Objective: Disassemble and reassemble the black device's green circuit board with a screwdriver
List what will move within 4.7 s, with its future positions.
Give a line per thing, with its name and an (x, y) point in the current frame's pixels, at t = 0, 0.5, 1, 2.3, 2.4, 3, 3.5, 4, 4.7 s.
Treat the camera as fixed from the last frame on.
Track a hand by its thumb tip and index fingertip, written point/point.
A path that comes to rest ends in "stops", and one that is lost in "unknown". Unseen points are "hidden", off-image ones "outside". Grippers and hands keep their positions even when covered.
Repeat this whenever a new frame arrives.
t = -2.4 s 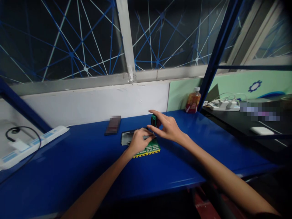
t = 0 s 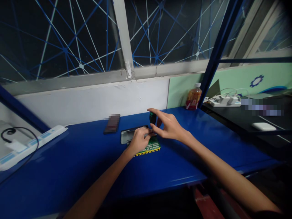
green and black screwdriver: (152, 121) (153, 121) (161, 112) (161, 112) (160, 112) (161, 111) (161, 111) (151, 116) (134, 121)
left hand: (153, 134)/(157, 134) (153, 134)/(157, 136) (154, 134)/(156, 130) (155, 136)/(155, 133) (155, 135)/(155, 134) (153, 133)/(155, 136) (153, 132)/(155, 136) (147, 133)/(150, 132) (137, 138)/(138, 138)
right hand: (154, 125)/(149, 111) (151, 125)/(148, 112) (160, 115)/(159, 102) (158, 116)/(159, 101) (157, 116)/(158, 102) (158, 115)/(160, 100) (158, 115)/(161, 100) (148, 121)/(149, 104) (133, 127)/(131, 111)

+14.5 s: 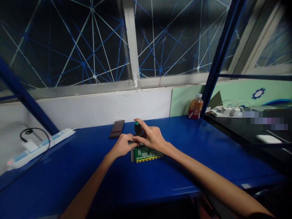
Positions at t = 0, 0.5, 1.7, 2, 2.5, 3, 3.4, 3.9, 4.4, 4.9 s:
green and black screwdriver: (138, 130) (135, 132) (161, 133) (160, 130) stops
black device panel with green circuit board: (148, 153) (148, 153) (148, 153) (147, 151) (146, 147) (139, 139) (138, 138) (138, 140) (138, 139) (139, 142)
left hand: (139, 143)/(141, 144) (140, 143)/(138, 148) (141, 145)/(142, 148) (140, 142)/(140, 146) (139, 138)/(139, 141) (132, 136)/(135, 130) (129, 140)/(131, 137) (131, 144)/(132, 141) (130, 141)/(132, 138) (130, 148)/(131, 142)
right hand: (136, 139)/(136, 120) (136, 138)/(134, 121) (161, 133)/(163, 125) (162, 130)/(164, 125) (154, 136)/(159, 142) (152, 133)/(152, 134) (151, 135)/(151, 131) (151, 140)/(152, 135) (150, 139)/(151, 135) (151, 146)/(152, 139)

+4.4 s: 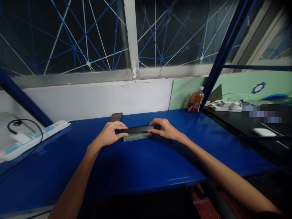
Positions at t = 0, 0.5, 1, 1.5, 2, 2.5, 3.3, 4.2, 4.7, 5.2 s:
black device panel with green circuit board: (137, 132) (137, 135) (138, 137) (138, 137) (138, 137) (137, 137) (137, 137) (138, 137) stops
left hand: (128, 134)/(130, 131) (128, 140)/(129, 135) (126, 146)/(129, 134) (127, 146)/(128, 134) (127, 147)/(128, 134) (127, 146)/(127, 133) (126, 145)/(127, 134) (126, 146)/(128, 134) stops
right hand: (149, 131)/(149, 127) (149, 139)/(150, 132) (151, 143)/(150, 134) (150, 141)/(148, 131) (150, 144)/(150, 129) (150, 144)/(150, 129) (150, 143)/(149, 129) (150, 145)/(149, 130) (152, 147)/(151, 133) (152, 146)/(151, 132)

